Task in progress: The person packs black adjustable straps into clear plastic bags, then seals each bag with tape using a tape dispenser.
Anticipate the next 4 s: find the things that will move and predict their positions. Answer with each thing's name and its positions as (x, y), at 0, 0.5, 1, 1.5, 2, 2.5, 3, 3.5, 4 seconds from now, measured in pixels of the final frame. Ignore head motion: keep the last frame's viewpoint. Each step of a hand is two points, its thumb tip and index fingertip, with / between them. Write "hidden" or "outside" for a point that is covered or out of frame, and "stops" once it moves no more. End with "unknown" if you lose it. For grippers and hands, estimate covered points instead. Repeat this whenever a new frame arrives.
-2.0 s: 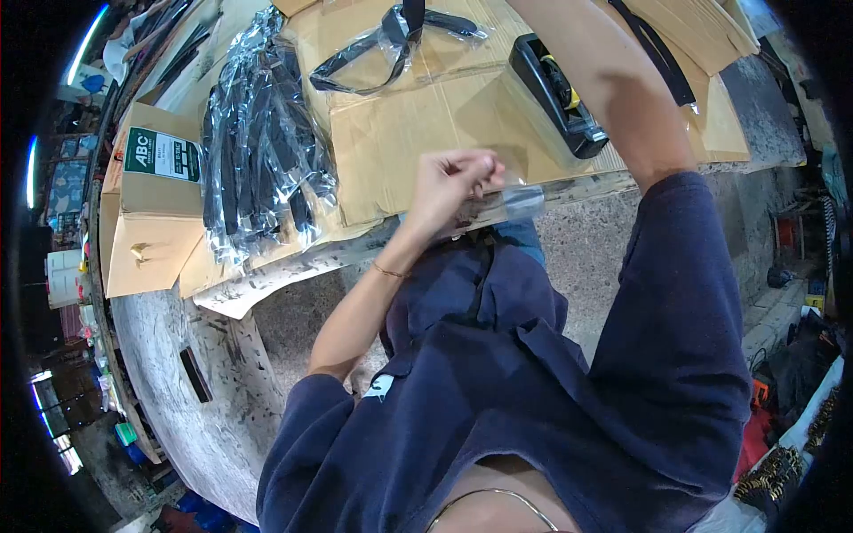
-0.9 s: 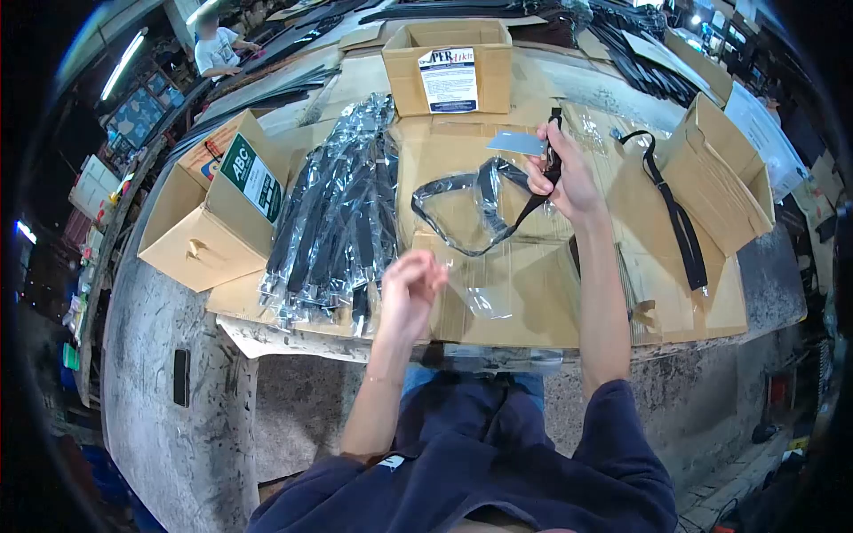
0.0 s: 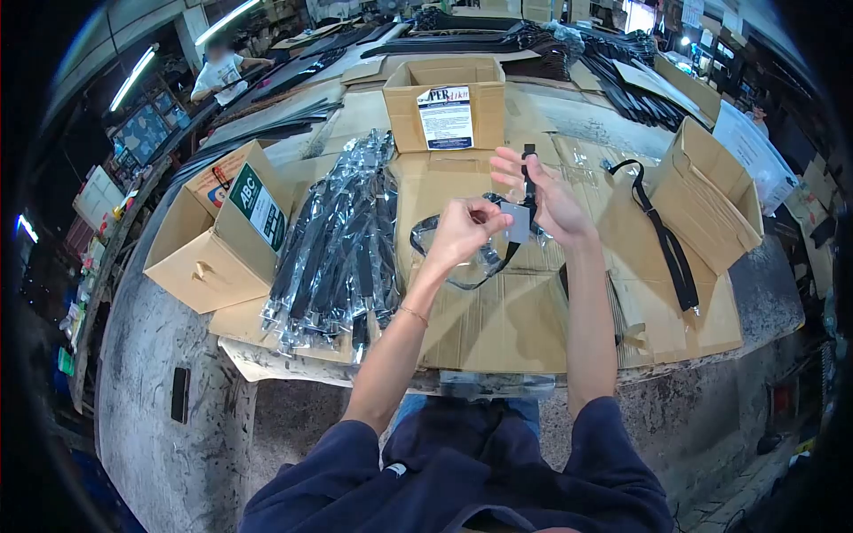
black strap with hook and tag in clear sleeve: (496, 229) (487, 229) (477, 228) (479, 229) (473, 234) (479, 238) (494, 227) (482, 250) (475, 253)
small clear plastic bag: hidden hidden hidden hidden hidden hidden (459, 227) (445, 256) (451, 275)
left hand: (510, 220)/(500, 225) (508, 221)/(508, 220) (490, 203)/(491, 203) (485, 198)/(488, 204) (469, 188)/(474, 199) (486, 211)/(486, 206) (442, 210)/(436, 200) (442, 262)/(438, 262) (471, 290)/(472, 294)
right hand: (533, 153)/(500, 154) (501, 151)/(479, 150) (502, 205)/(501, 198) (499, 220)/(503, 207) (504, 224)/(501, 210) (498, 213)/(504, 195) (535, 202)/(533, 194) (501, 259)/(493, 256) (492, 284)/(486, 281)

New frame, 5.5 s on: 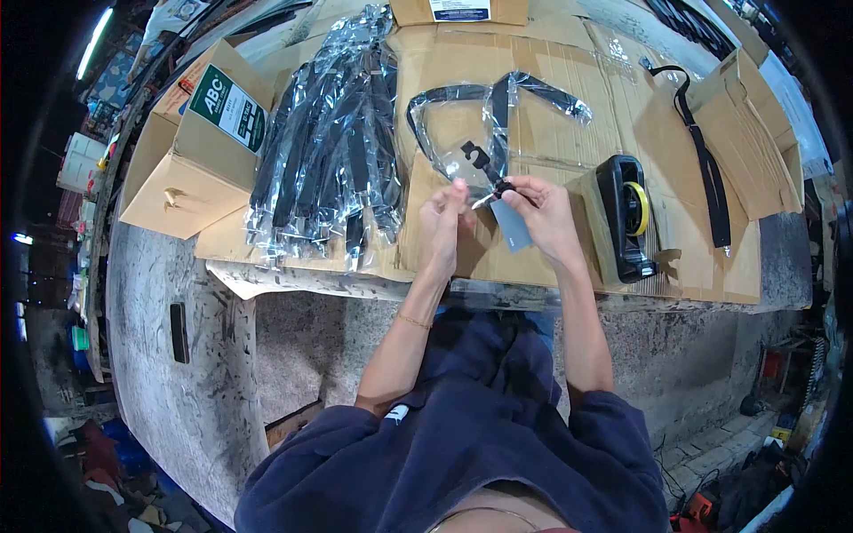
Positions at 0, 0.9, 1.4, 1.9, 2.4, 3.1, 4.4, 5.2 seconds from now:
small clear plastic bag: (462, 173) (459, 179) (436, 167) (424, 181) (371, 185) (377, 170) (448, 169) (461, 181)
left hand: (471, 194)/(467, 190) (470, 184)/(448, 189) (410, 103)/(422, 104) (356, 139)/(374, 110) (336, 163)/(350, 153) (343, 193)/(338, 200) (446, 158)/(451, 160) (498, 202)/(496, 199)
right hand: (505, 196)/(501, 185) (501, 205)/(497, 194) (498, 235)/(492, 224) (513, 209)/(507, 197) (512, 209)/(506, 196) (523, 195)/(519, 182) (513, 220)/(510, 205) (508, 209)/(519, 195)

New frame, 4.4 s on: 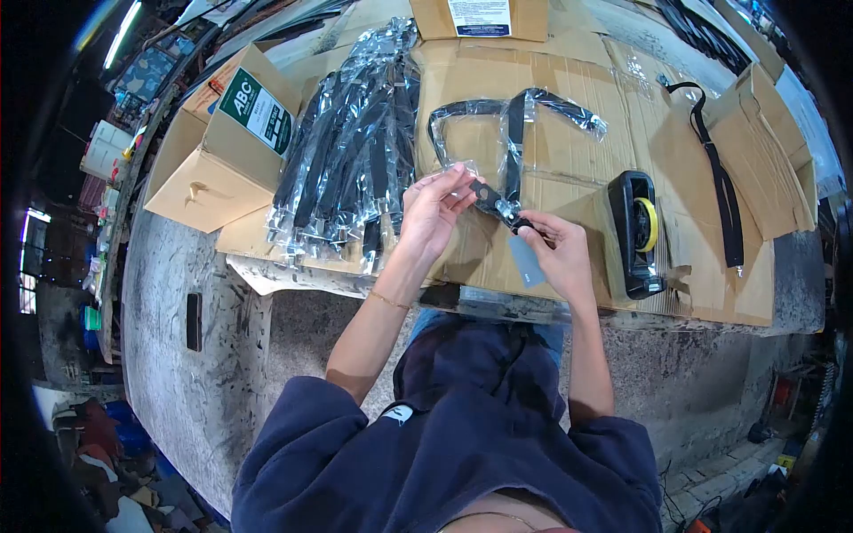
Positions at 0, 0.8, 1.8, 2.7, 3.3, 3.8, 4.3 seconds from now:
black strap with hook and tag in clear sleeve: (510, 157) (507, 159) (509, 160) (492, 141) (473, 149) (476, 149) (501, 140)
small clear plastic bag: (461, 180) (474, 192) (470, 166) (469, 129) hidden hidden hidden
left hand: (460, 169)/(464, 172) (508, 213)/(507, 210) (502, 199)/(499, 187) (500, 151)/(502, 154) (474, 135)/(475, 141) (480, 163)/(467, 155) (479, 170)/(476, 140)
right hand: (522, 231)/(521, 217) (518, 220)/(529, 208) (522, 220)/(529, 210) (508, 166)/(520, 150) (485, 155)/(495, 136) (491, 134)/(484, 136) (514, 155)/(508, 154)

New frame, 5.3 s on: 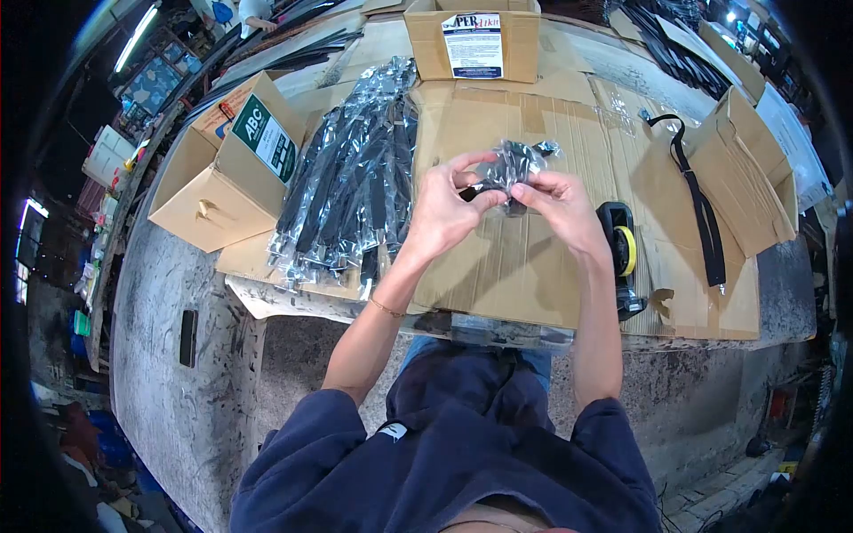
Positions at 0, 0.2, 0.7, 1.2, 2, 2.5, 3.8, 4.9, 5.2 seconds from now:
black strap with hook and tag in clear sleeve: (510, 173) (515, 173) (507, 164) (518, 171) (516, 183) (512, 197) (519, 219) (502, 204) (504, 203)
left hand: (501, 201)/(492, 164) (500, 197)/(489, 171) (505, 184)/(480, 175) (511, 182)/(491, 167) (502, 191)/(502, 193) (492, 202)/(491, 198) (501, 229)/(501, 224) (504, 221)/(505, 218) (508, 220)/(505, 214)
right hand: (515, 185)/(507, 180) (525, 164)/(517, 157) (527, 172)/(519, 165) (539, 164)/(532, 153) (539, 175)/(536, 153) (651, 278)/(652, 275) (638, 329)/(638, 296) (545, 222)/(532, 217) (538, 219)/(531, 211)

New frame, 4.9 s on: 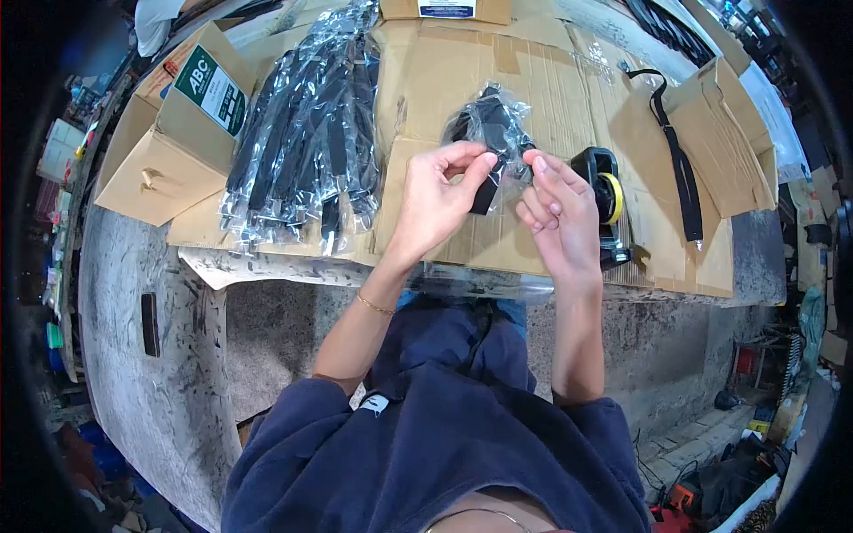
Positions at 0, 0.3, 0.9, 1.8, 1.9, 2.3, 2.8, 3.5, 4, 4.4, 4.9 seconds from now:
black strap with hook and tag in clear sleeve: (489, 141) (491, 140) (485, 134) (490, 134) (493, 136) (509, 140) (519, 139) (518, 156) (516, 158) (517, 157) (513, 165)
left hand: (491, 161)/(490, 158) (496, 159)/(491, 153) (487, 158)/(481, 153) (495, 165)/(498, 160) (496, 165)/(501, 161) (498, 149)/(503, 149) (521, 153)/(516, 164) (517, 169)/(513, 174) (512, 171)/(514, 175) (507, 162)/(516, 159) (512, 161)/(513, 164)
right hand: (541, 163)/(525, 157) (533, 160)/(522, 151) (532, 158)/(523, 150) (524, 152)/(546, 131) (531, 143)/(545, 117) (530, 145)/(531, 128) (541, 141)/(545, 125) (552, 154)/(541, 140) (548, 171)/(537, 153) (543, 176)/(537, 152) (549, 173)/(536, 160)

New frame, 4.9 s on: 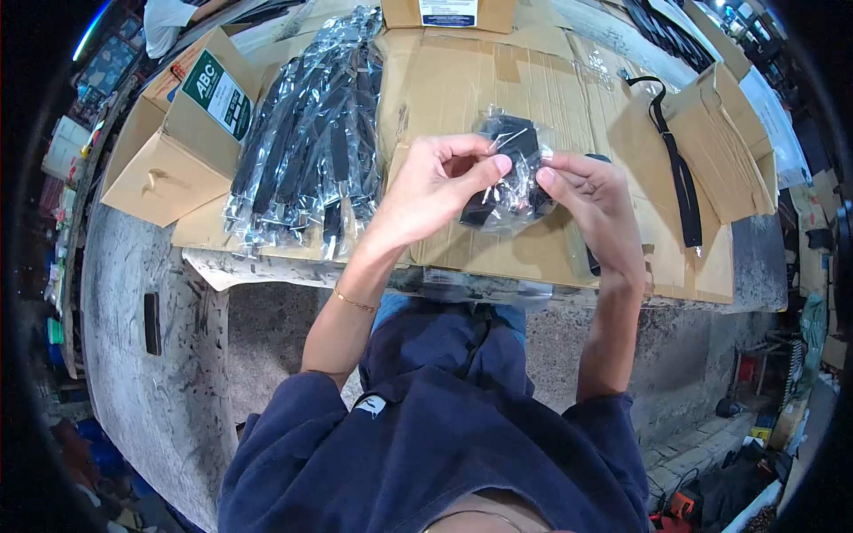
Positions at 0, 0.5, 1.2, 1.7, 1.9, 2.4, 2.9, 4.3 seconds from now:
left hand: (505, 167)/(507, 170) (496, 170)/(496, 168) (512, 188)/(509, 181) (507, 183)/(509, 182) (509, 174)/(512, 182) (504, 173)/(509, 201) (518, 197)/(515, 185) (517, 188)/(520, 180)
right hand: (542, 178)/(530, 166) (622, 255)/(620, 253) (625, 271)/(624, 258) (623, 281)/(622, 257) (620, 291)/(625, 260) (537, 204)/(553, 199) (558, 197)/(572, 191) (529, 192)/(542, 189)

